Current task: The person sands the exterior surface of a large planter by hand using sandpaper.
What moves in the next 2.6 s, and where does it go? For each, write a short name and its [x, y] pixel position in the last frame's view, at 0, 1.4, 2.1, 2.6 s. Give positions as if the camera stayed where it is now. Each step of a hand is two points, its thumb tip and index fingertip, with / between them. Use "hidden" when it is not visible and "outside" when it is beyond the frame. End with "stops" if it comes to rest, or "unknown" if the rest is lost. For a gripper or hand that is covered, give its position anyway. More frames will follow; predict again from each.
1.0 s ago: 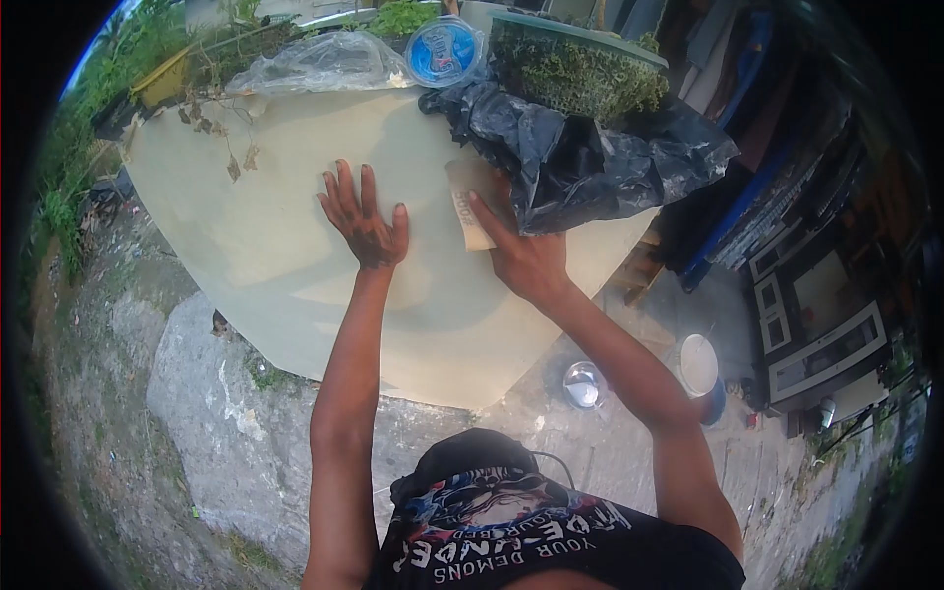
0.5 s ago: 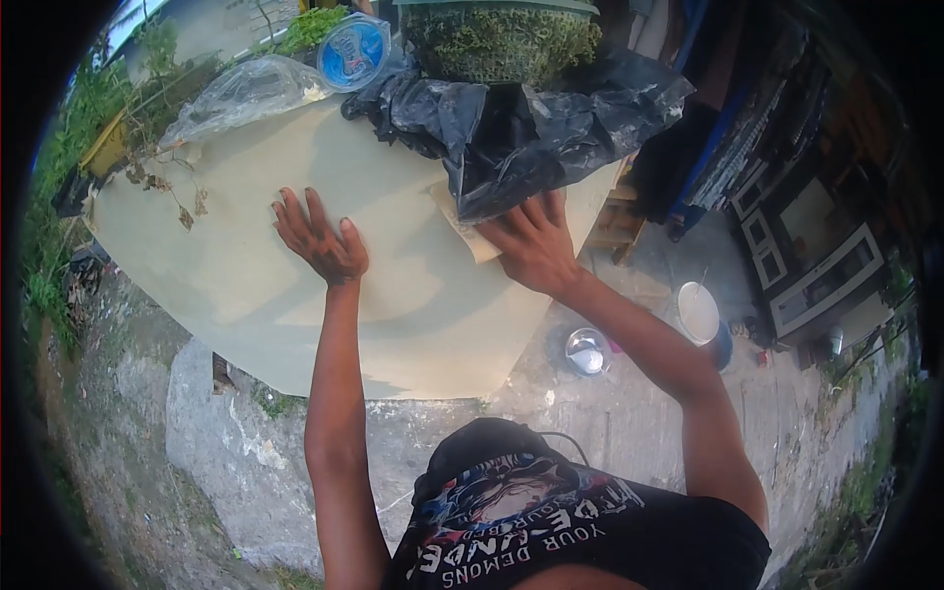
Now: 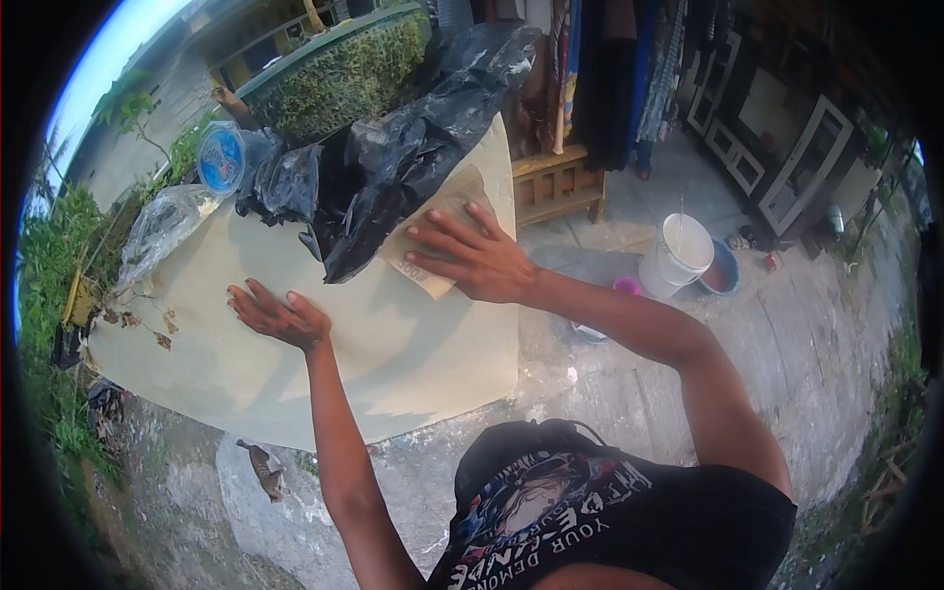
tan sandpaper sheet: [438, 236] [439, 268] [473, 194] [457, 255]
left hand: [289, 292]/[248, 277] [302, 311]/[260, 303] stops
right hand: [453, 274]/[413, 259] [454, 293]/[417, 287] [472, 248]/[433, 228] [470, 276]/[436, 260]

